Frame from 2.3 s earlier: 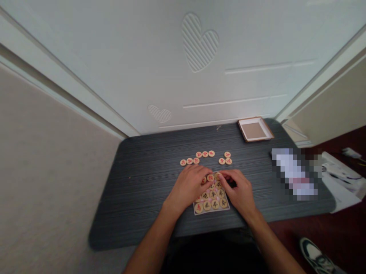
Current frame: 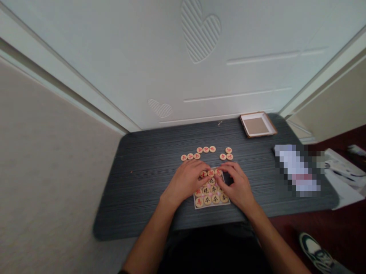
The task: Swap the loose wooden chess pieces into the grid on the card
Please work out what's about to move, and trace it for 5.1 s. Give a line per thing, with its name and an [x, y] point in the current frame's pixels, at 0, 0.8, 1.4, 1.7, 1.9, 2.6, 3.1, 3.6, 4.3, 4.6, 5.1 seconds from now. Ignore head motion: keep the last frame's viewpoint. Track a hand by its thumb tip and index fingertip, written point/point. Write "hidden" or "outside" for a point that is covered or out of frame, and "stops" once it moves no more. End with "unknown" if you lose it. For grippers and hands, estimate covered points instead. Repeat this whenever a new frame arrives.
left hand: [211, 177]/[210, 173] [208, 178]/[209, 172] [207, 179]/[205, 173] [205, 178]/[205, 173] [205, 178]/[206, 173] [206, 179]/[207, 174] [187, 159]/[188, 158] [185, 162]/[186, 155] [193, 161]/[195, 156] [196, 161]/[198, 156] [191, 162]/[191, 154]
right hand: [219, 176]/[218, 170] [217, 177]/[216, 167] [214, 178]/[211, 169] [214, 179]/[211, 172] [214, 178]/[211, 171] [215, 178]/[212, 171] [223, 171]/[219, 167] [226, 168]/[222, 166] [229, 168]/[225, 166] [230, 167]/[226, 165] [232, 163]/[231, 152]

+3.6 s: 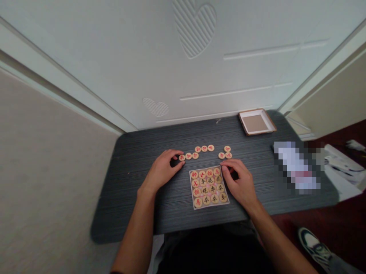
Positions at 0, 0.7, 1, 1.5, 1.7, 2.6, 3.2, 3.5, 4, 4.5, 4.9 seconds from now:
round wooden chess piece with red character: [221, 155] [221, 155] [221, 155] [221, 155] [221, 155] [221, 155] [221, 155] [221, 156] [227, 155] [233, 173] [231, 176]
left hand: [183, 162]/[184, 155] [191, 161]/[193, 155] [195, 161]/[197, 156] [190, 162]/[190, 154] [183, 165]/[181, 156] [178, 166]/[177, 161] [177, 165]/[177, 162] stops
right hand: [225, 168]/[221, 166] [228, 167]/[224, 165] [229, 166]/[225, 165] [231, 162]/[229, 151] [231, 162]/[225, 148] [229, 155]/[226, 148] [227, 159]/[223, 154] [223, 162]/[220, 158] [229, 160]/[225, 154] [233, 178]/[231, 169] [231, 178]/[228, 175]

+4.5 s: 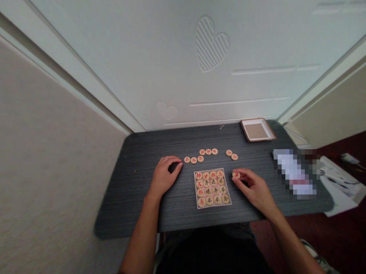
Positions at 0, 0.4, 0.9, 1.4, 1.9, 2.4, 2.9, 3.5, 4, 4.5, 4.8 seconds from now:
round wooden chess piece with red character: [236, 175] [234, 178] [228, 180] [214, 185] [210, 186] [209, 187] [208, 187] [207, 185] stops
right hand: [235, 180]/[233, 172] [234, 180]/[230, 177] [230, 184]/[225, 177] [217, 190]/[210, 183] [212, 191]/[209, 189] [212, 191]/[208, 188] [212, 193]/[208, 191] [211, 192]/[207, 189] stops

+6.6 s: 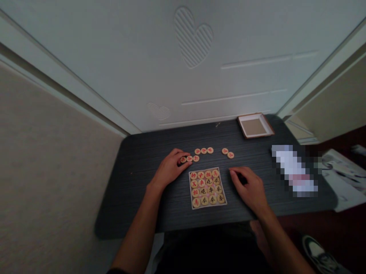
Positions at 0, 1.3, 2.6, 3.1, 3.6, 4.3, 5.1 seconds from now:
round wooden chess piece with red character: [197, 151] [199, 151] [194, 145] [191, 148] hidden hidden [190, 149]
round wooden chess piece with red character: [204, 151] [204, 151] [204, 151] [204, 151] [197, 151] [201, 159] [208, 176]
left hand: [191, 162]/[191, 156] [208, 154]/[210, 149] [195, 147]/[195, 143] [192, 147]/[192, 147] [200, 152]/[200, 149] [203, 164]/[205, 162] [210, 179]/[212, 175]

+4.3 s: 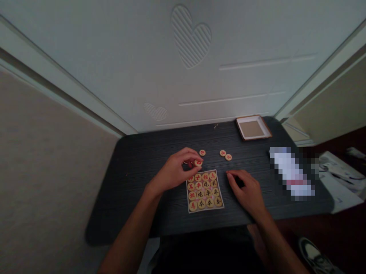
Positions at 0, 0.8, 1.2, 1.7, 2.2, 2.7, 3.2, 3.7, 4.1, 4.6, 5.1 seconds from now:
round wooden chess piece with red character: [198, 162] [206, 179] [210, 187] hidden hidden hidden [208, 185] stops
left hand: [200, 167]/[202, 164] [207, 183]/[209, 178] [209, 190]/[215, 189] [215, 200]/[214, 199] [210, 198]/[209, 195] [208, 194]/[209, 194] [208, 191]/[210, 188] [182, 177]/[183, 173] [186, 181]/[188, 177] stops
right hand: [230, 177]/[227, 175] [230, 176]/[226, 175] [230, 177]/[226, 175] [230, 177]/[226, 175] [229, 177]/[227, 175] [230, 177]/[227, 175] [230, 177]/[227, 176] [225, 186]/[221, 183] [211, 196]/[206, 192] [214, 182]/[211, 180] [200, 155]/[199, 152]

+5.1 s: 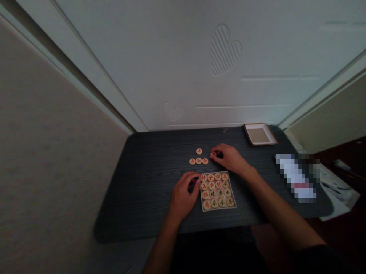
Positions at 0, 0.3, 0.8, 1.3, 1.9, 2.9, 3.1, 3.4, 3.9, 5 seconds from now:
round wooden chess piece with red character: [213, 155] [215, 154] [239, 172] [239, 180] [233, 191] [221, 193] [220, 194] [220, 193] [219, 193] [213, 194]
right hand: [212, 156]/[210, 153] [214, 156]/[213, 153] [238, 176]/[236, 169] [238, 185]/[237, 176] [233, 193]/[228, 190] [223, 195]/[221, 194] [224, 198]/[221, 195] [224, 200]/[221, 197] [223, 201]/[221, 197] [243, 182]/[240, 177]

